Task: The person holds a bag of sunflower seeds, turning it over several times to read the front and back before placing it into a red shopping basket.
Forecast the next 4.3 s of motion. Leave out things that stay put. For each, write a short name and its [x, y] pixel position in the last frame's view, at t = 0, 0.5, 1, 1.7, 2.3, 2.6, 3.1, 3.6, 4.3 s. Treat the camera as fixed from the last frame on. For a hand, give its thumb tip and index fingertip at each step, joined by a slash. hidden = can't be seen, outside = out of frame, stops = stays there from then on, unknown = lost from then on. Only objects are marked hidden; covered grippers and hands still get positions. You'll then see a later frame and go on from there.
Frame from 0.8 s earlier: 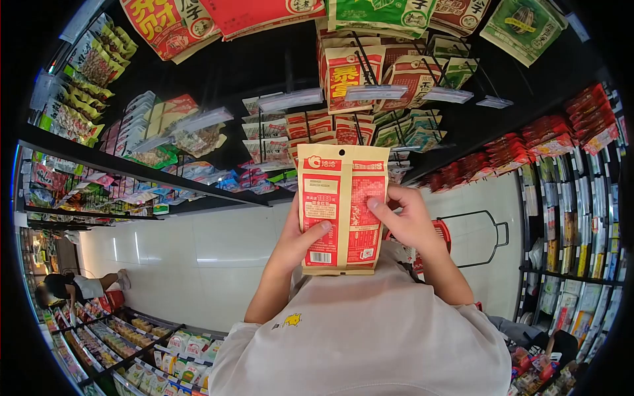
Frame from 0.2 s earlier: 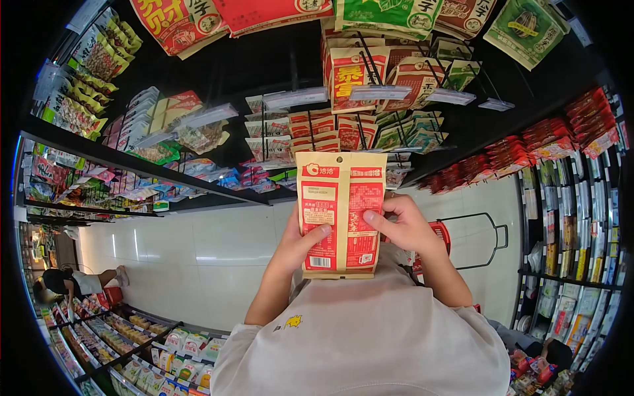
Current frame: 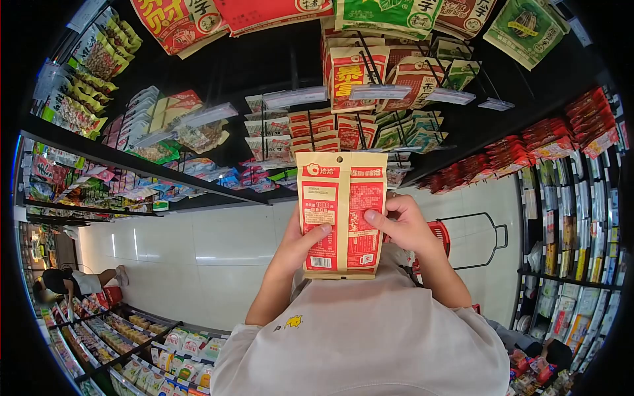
red and tan sunflower seed bag: [342, 214] [349, 211] [348, 214] [349, 215] [351, 214] [352, 215] [357, 215] [351, 222] [409, 217]
left hand: [329, 225]/[321, 195] [322, 212]/[314, 200] [312, 207]/[326, 208] [313, 208]/[329, 210] [315, 206]/[331, 210] [315, 207]/[332, 210] [322, 207]/[331, 204] [342, 204]/[365, 200] [376, 208]/[388, 213]
right hand: [368, 215]/[363, 220] [374, 206]/[379, 222] [377, 205]/[384, 223] [378, 206]/[373, 216] [381, 203]/[374, 213] [381, 203]/[373, 211] [386, 202]/[380, 213] [382, 230]/[387, 216] [436, 221]/[434, 211]

